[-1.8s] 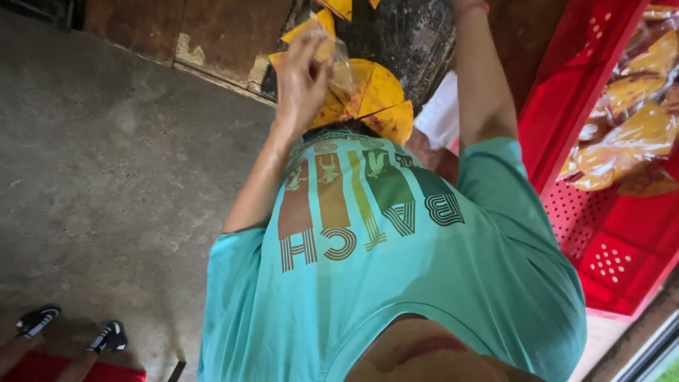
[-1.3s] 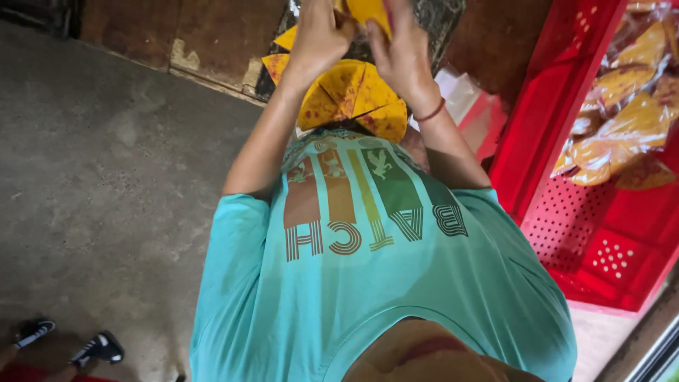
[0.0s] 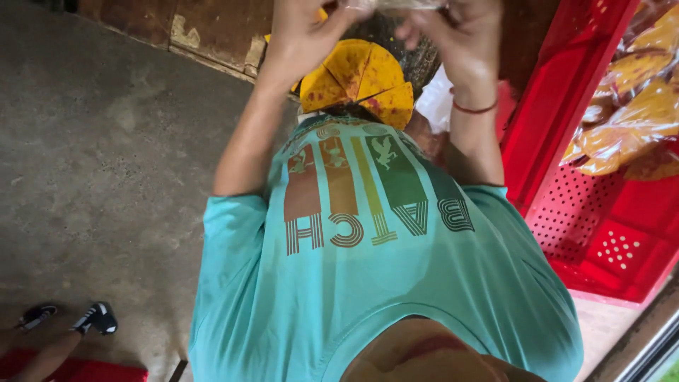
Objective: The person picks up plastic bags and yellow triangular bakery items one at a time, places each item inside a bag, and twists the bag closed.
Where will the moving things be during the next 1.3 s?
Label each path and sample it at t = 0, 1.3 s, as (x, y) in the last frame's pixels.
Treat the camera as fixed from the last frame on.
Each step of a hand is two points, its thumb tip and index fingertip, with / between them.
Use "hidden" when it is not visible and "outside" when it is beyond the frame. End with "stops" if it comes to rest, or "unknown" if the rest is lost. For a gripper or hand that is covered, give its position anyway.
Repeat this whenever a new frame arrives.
clear plastic bag: (393, 5) (358, 33)
right hand: (416, 9)/(413, 7) (360, 32)/(365, 24)

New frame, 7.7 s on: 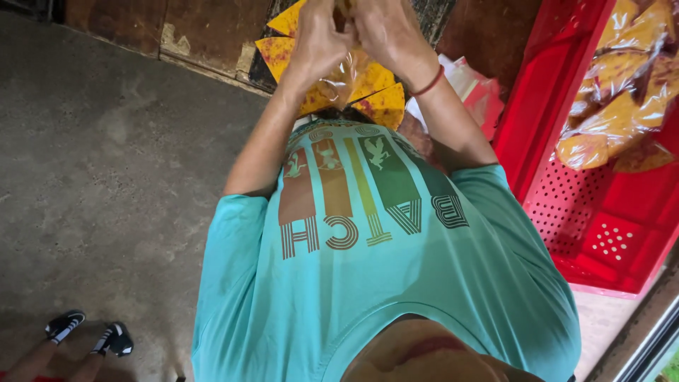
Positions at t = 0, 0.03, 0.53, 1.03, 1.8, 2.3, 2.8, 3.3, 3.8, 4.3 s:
clear plastic bag: (339, 76) (340, 74) (338, 85) (349, 92) (360, 80) (361, 76) (363, 71) (359, 46) (390, 71) hidden
yellow triangular pastry: (343, 10) (343, 10) (357, 11) (364, 40) (373, 83) (370, 82) (368, 80) (358, 72) (383, 84) hidden
left hand: (348, 18)/(350, 5) (347, 18)/(349, 1) (347, 27)/outside (350, 42)/outside (342, 39)/(330, 36) (341, 17)/(334, 26) (363, 44)/(360, 53) (360, 35)/(354, 35) (362, 38)/(354, 39) (372, 58)/(393, 49)

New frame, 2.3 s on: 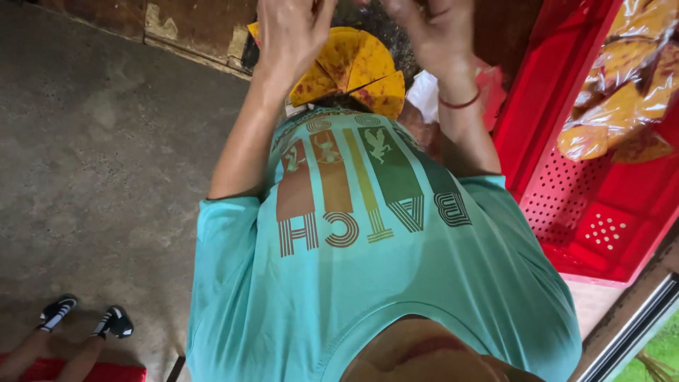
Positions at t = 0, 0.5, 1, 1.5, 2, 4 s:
clear plastic bag: (357, 54) (358, 49) (341, 23) (359, 51) hidden (588, 131)
yellow triangular pastry: (367, 61) (364, 60) (341, 53) (355, 65) hidden (598, 123)
clear plastic bag: hidden hidden hidden hidden (359, 60) outside
left hand: outside/(326, 0) (357, 20)/(354, 30) (355, 10)/(348, 10) (356, 12)/(348, 13) (368, 36)/(390, 25) outside

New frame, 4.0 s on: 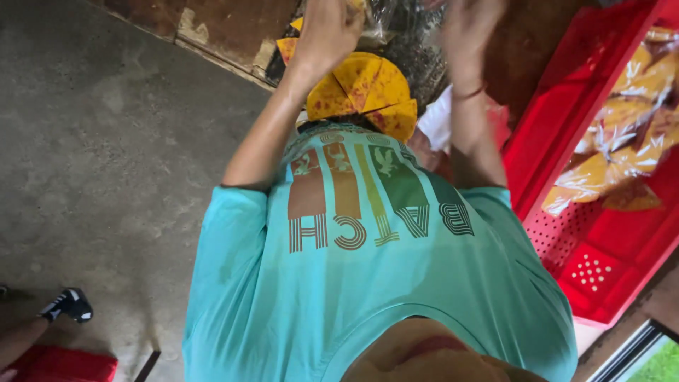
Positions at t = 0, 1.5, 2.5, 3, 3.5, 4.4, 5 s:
clear plastic bag: (390, 19) (438, 100) (389, 61) (392, 84) hidden hidden hidden
yellow triangular pastry: hidden (428, 104) (383, 96) (387, 98) hidden hidden hidden
clear plastic bag: hidden hidden hidden hidden hidden (441, 109) (411, 97)
left hand: (358, 20)/(351, 5) (393, 52)/(394, 44) (394, 62)/(391, 57) (378, 49)/(370, 56) (379, 65)/(372, 70) (440, 96)/(440, 81) (393, 28)/(411, 26)
right hand: outside (444, 68)/(447, 61) (398, 69)/(400, 58) (427, 90)/(432, 85) unknown

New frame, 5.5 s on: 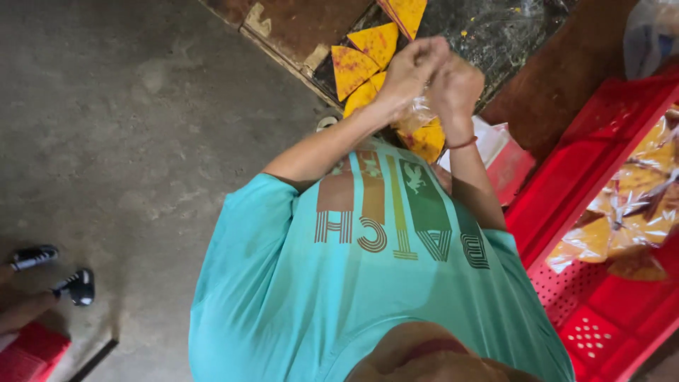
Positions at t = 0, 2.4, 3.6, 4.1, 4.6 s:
clear plastic bag: (417, 110) hidden (439, 71) (426, 76) (419, 106)
yellow triangular pastry: hidden hidden (430, 82) (431, 87) (425, 114)
left hand: (440, 51)/(445, 52) (405, 30)/(396, 33) unknown
right hand: (438, 51)/(437, 59) (463, 29)/(457, 33) (471, 61)/(468, 64) (478, 51)/(479, 53) (448, 58)/(445, 61)

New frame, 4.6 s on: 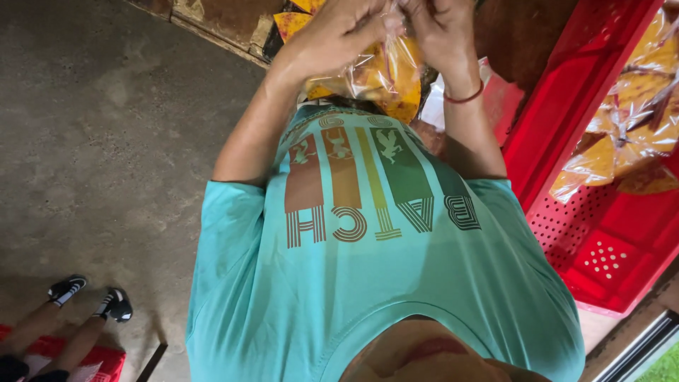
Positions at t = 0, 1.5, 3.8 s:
clear plastic bag: hidden (393, 63) (368, 59)
left hand: (391, 19)/(382, 22) (405, 21)/outside outside
right hand: outside/(401, 0) (506, 59)/(504, 51) outside

